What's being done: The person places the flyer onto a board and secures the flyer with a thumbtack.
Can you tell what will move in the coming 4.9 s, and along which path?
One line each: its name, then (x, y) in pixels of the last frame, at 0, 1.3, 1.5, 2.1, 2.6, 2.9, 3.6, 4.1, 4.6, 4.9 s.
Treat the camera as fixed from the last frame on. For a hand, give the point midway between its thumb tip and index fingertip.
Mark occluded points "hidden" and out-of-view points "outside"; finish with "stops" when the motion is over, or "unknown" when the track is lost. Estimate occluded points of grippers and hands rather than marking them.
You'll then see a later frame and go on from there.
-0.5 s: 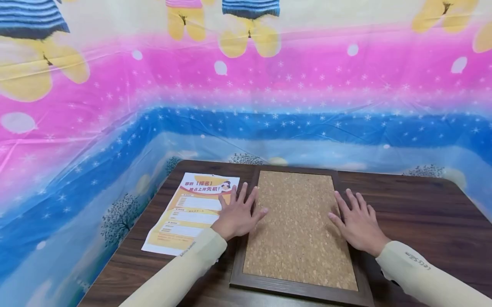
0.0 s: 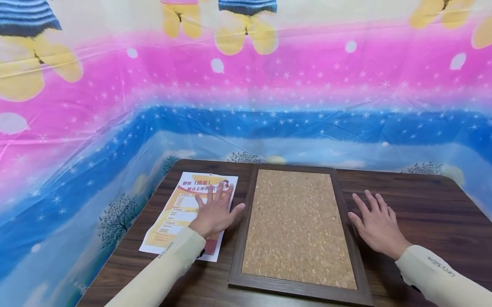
orange and white flyer: (191, 211) (191, 211) (191, 211) (195, 217) (195, 214) (198, 212) (198, 198) (209, 192) (231, 196) (245, 200)
small metal thumbtack: hidden (377, 236) (377, 237) (375, 235) (375, 234) (374, 233) (376, 221) (370, 211) (365, 204) (364, 202)
left hand: (234, 192) (165, 205) (165, 214) (165, 219) (162, 219) (160, 214) (160, 196) (170, 192) (190, 190) (203, 191)
right hand: (342, 201) (366, 227) (364, 229) (364, 232) (364, 232) (364, 230) (367, 219) (361, 209) (357, 204) (356, 201)

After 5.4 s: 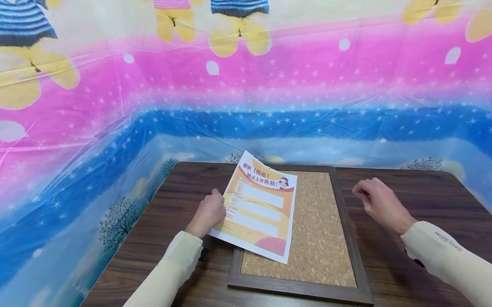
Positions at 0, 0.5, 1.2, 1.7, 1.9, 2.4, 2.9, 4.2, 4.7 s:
orange and white flyer: (259, 206) (275, 216) (287, 218) (290, 219) stops
small metal thumbtack: (354, 192) (337, 187) (309, 180) (301, 178) (298, 176) (291, 176) stops
left hand: (217, 196) (232, 203) (245, 214) (248, 217) (248, 218) (247, 219) (246, 220) stops
right hand: (345, 192) (330, 187) (303, 181) (295, 179) (291, 177) (285, 174) stops

